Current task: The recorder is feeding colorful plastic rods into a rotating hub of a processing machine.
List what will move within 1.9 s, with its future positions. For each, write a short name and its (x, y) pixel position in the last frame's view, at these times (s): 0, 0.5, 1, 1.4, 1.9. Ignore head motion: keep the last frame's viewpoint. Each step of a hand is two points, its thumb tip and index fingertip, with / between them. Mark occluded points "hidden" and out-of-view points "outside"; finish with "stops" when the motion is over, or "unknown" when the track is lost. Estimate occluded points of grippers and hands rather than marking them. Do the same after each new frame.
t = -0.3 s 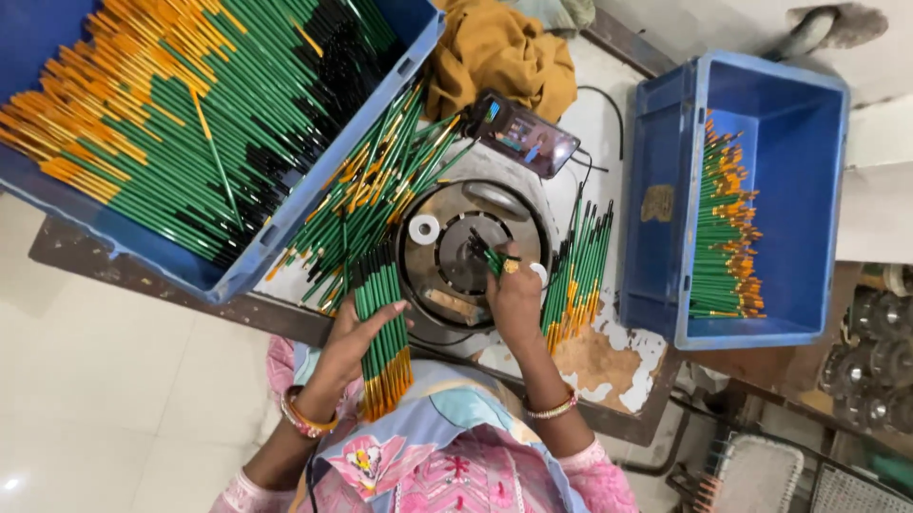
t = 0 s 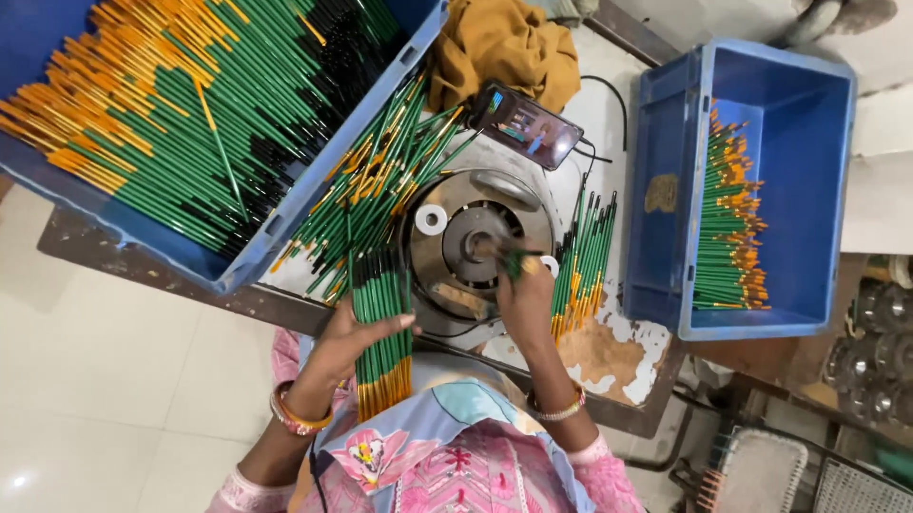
large bundle of green and orange rods: (381, 331) (383, 338) (385, 338) (390, 331) (404, 338)
small bunch of green and orange rods: (511, 261) (529, 277) (494, 264) (523, 285) (506, 290)
left hand: (402, 317)/(397, 301) (412, 312)/(405, 295) (413, 322)/(404, 292) (413, 320)/(403, 298) (431, 340)/(426, 310)
right hand: (496, 267)/(503, 248) (521, 276)/(530, 260) (495, 273)/(505, 246) (495, 266)/(502, 277) (476, 283)/(480, 293)

